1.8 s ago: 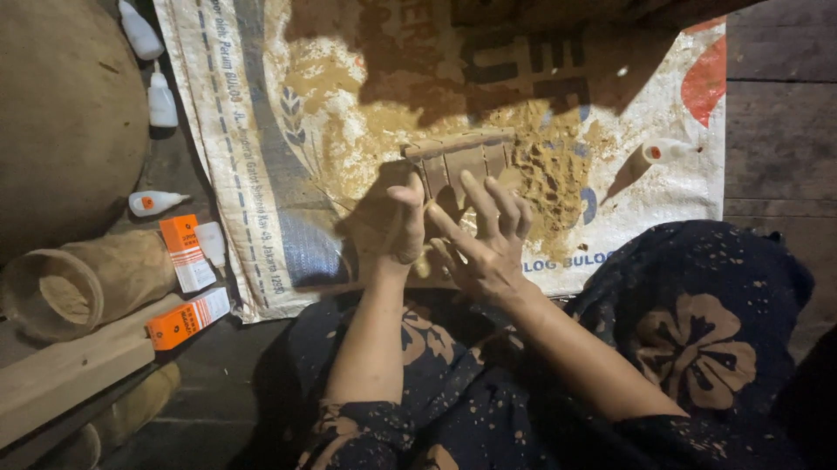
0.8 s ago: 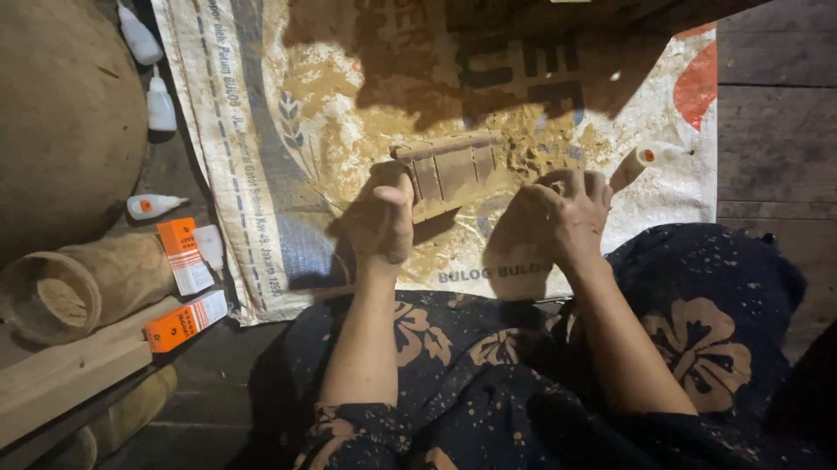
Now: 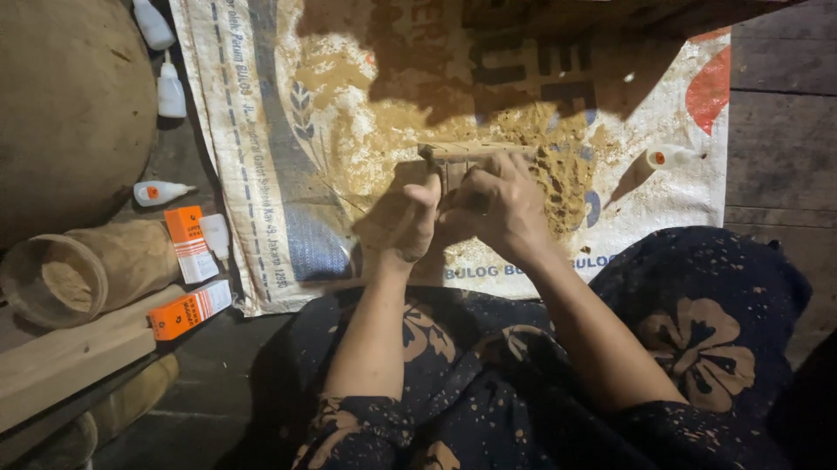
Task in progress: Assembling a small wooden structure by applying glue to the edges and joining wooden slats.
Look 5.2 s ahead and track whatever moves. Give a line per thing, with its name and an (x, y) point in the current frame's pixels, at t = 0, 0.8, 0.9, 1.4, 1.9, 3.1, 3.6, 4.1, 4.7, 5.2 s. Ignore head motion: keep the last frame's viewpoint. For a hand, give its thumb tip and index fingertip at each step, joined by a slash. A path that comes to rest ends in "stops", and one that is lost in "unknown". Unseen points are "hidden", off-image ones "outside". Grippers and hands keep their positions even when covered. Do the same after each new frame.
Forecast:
small white glue bottle with orange label: (657, 158) (657, 158) (657, 158) (657, 158) (563, 188) (471, 236) (470, 238) (468, 238) (469, 239) (480, 234)
left hand: (382, 186)/(408, 155) (391, 187)/(426, 149) (367, 185)/(393, 176) (378, 187)/(395, 173) (378, 186)/(405, 167) (395, 179)/(446, 156) (403, 178)/(456, 156) (411, 176)/(460, 153) (421, 167)/(457, 142) (403, 177)/(438, 149)
right hand: (452, 214)/(462, 203) (467, 185)/(474, 189) (510, 169)/(522, 177) (635, 156)/(690, 155) (544, 194)/(563, 172) (486, 239)/(479, 230) (484, 243)/(478, 234) (485, 245)/(473, 237) (485, 247)/(475, 238) (492, 242)/(486, 233)

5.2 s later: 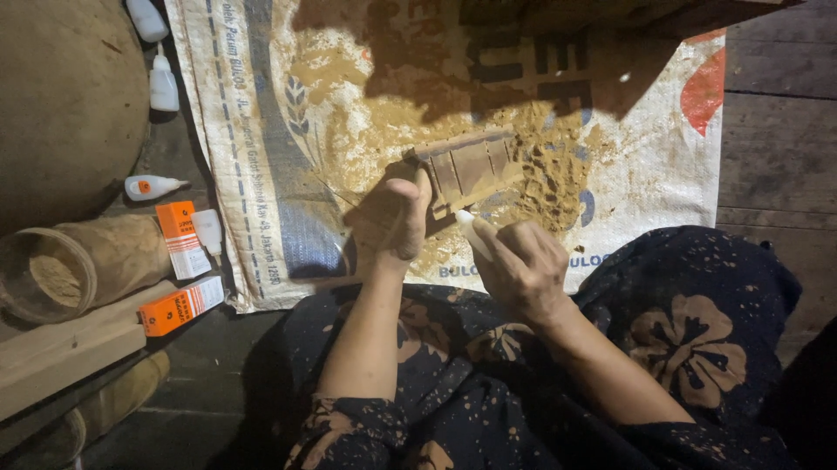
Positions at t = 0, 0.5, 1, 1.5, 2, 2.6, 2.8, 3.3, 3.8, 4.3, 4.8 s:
small grooved wooden box: (466, 171) (466, 170) (465, 170) (464, 170) (463, 171) (461, 172) (462, 173) (463, 170) (458, 181) (432, 183) (415, 202)
small white glue bottle with orange label: (475, 232) (483, 227) (494, 221) (505, 216) (516, 212) (529, 209) (532, 208) (543, 200) (637, 164) (637, 149) (637, 149)
left hand: (398, 174)/(434, 147) (409, 179)/(433, 154) (412, 189)/(428, 166) (419, 194)/(427, 175) (425, 193)/(427, 179) (429, 190)/(426, 184) (429, 193)/(425, 188) (430, 196)/(424, 197) (435, 203)/(425, 207) (442, 214)/(432, 226) (431, 248)/(427, 239)
right hand: (487, 241)/(481, 232) (494, 236)/(489, 229) (504, 228)/(501, 223) (509, 221)/(510, 217) (520, 214)/(519, 211) (532, 209)/(528, 205) (535, 208)/(533, 203) (545, 203)/(545, 197) (631, 170)/(651, 163) (642, 168)/(681, 147) (613, 240)/(634, 218)

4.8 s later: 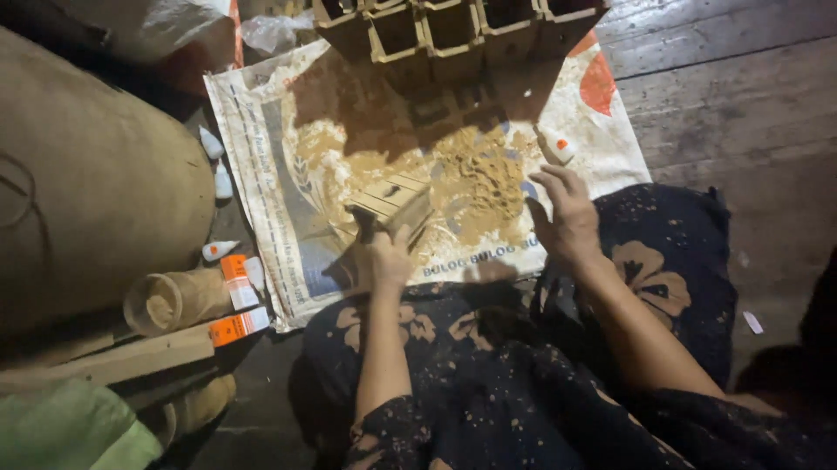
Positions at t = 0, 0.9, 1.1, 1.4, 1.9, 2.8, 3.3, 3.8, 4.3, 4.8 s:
small grooved wooden box: (391, 206) (442, 249) (450, 239) (453, 248) (456, 254) (382, 207) (400, 214) (407, 212) (381, 197) (364, 200)
left hand: (408, 239)/(405, 234) (368, 244)/(413, 221) (363, 247)/(425, 239) (374, 260)/(415, 266) (400, 262)/(428, 261) (351, 214)/(353, 209) (381, 224)/(378, 224) (376, 223)/(378, 218) (362, 205)/(364, 194) (334, 213)/(334, 204)
right hand: (529, 202)/(530, 179) (483, 254)/(487, 242) (484, 250)/(491, 244) (501, 224)/(507, 246) (482, 236)/(479, 214) (438, 241)/(426, 208) (518, 167)/(515, 156) (488, 191)/(488, 186) (492, 180)/(485, 164) (414, 203)/(412, 164)

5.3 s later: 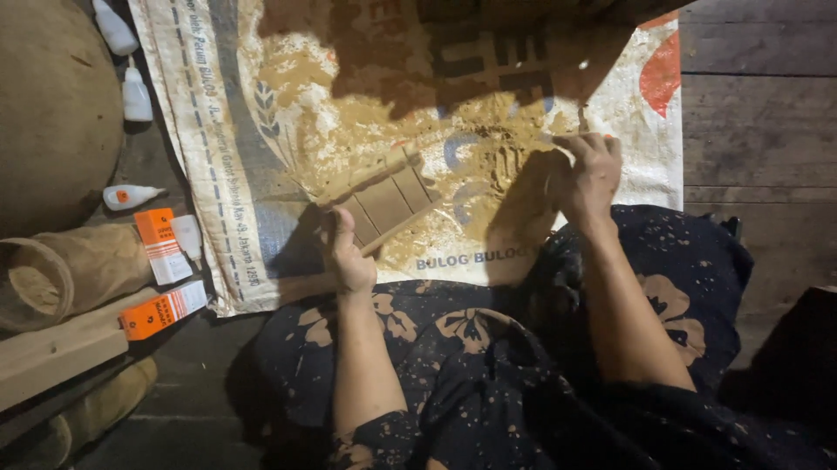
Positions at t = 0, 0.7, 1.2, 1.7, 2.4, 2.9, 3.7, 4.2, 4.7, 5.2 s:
small grooved wooden box: (382, 200) (394, 202) (425, 214) (425, 217) (426, 216) (404, 206) (408, 205) (413, 203) stops
left hand: (340, 213)/(340, 195) (346, 210)/(351, 191) (383, 215)/(388, 216) (387, 217)/(394, 214) (382, 217)/(391, 206) (352, 220)/(351, 218) (360, 208)/(370, 231) (369, 205)/(379, 194) (368, 210)/(370, 192) (368, 209)/(370, 207)
right hand: (553, 155)/(554, 143) (497, 207)/(502, 201) (491, 187)/(490, 188) (489, 190)/(483, 197) (507, 171)/(503, 162) (527, 114)/(522, 105) (512, 122)/(517, 123) (496, 117)/(504, 122) (461, 190)/(457, 183) (466, 179)/(459, 166)

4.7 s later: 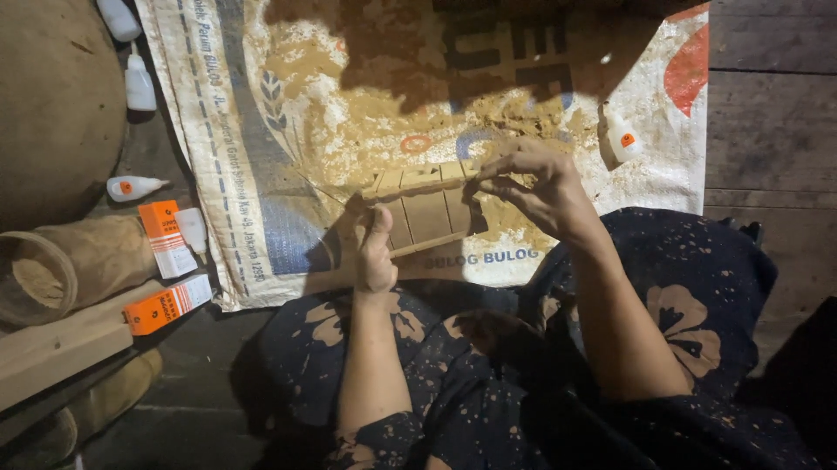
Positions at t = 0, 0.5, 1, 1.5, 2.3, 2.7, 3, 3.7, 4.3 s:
left hand: (376, 208)/(379, 189) (377, 208)/(379, 205) (378, 208)/(378, 223) (378, 208)/(383, 234) (381, 208)/(381, 238) (380, 219)/(385, 200) (382, 200)/(400, 183) (386, 219)/(398, 203) (379, 212)/(397, 207)
right hand: (474, 192)/(471, 185) (480, 181)/(473, 167) (506, 151)/(500, 140) (491, 118)/(503, 85) (502, 116)/(505, 110) (498, 155)/(503, 152) (491, 185)/(492, 181) (468, 188)/(471, 174) (520, 140)/(521, 146)

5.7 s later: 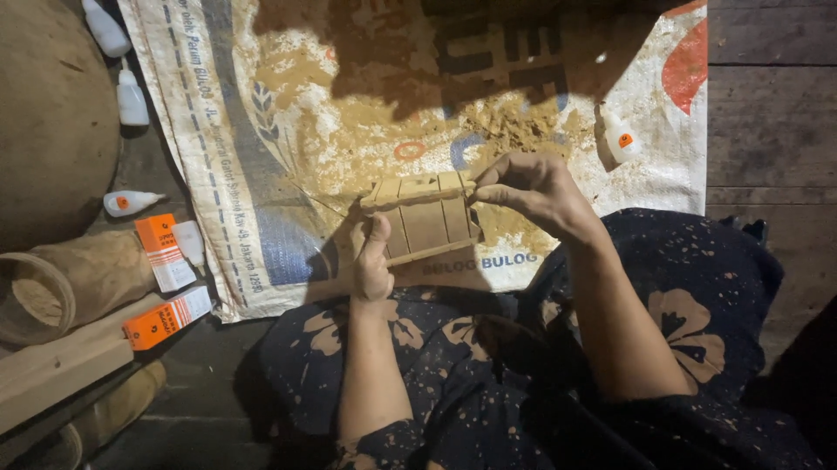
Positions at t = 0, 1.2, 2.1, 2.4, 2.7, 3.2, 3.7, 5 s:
left hand: (379, 215)/(386, 196) (371, 223)/(382, 212) (371, 220)/(379, 202) (375, 219)/(386, 212) (381, 210)/(385, 229) (386, 212)/(396, 233) (380, 213)/(392, 225) (359, 208)/(367, 184)
right hand: (469, 198)/(472, 188) (521, 151)/(517, 148) (491, 160)/(494, 163) (493, 176)/(497, 174) (464, 197)/(469, 189) (462, 190)/(467, 166) (459, 209)/(466, 170) (517, 174)/(513, 169)

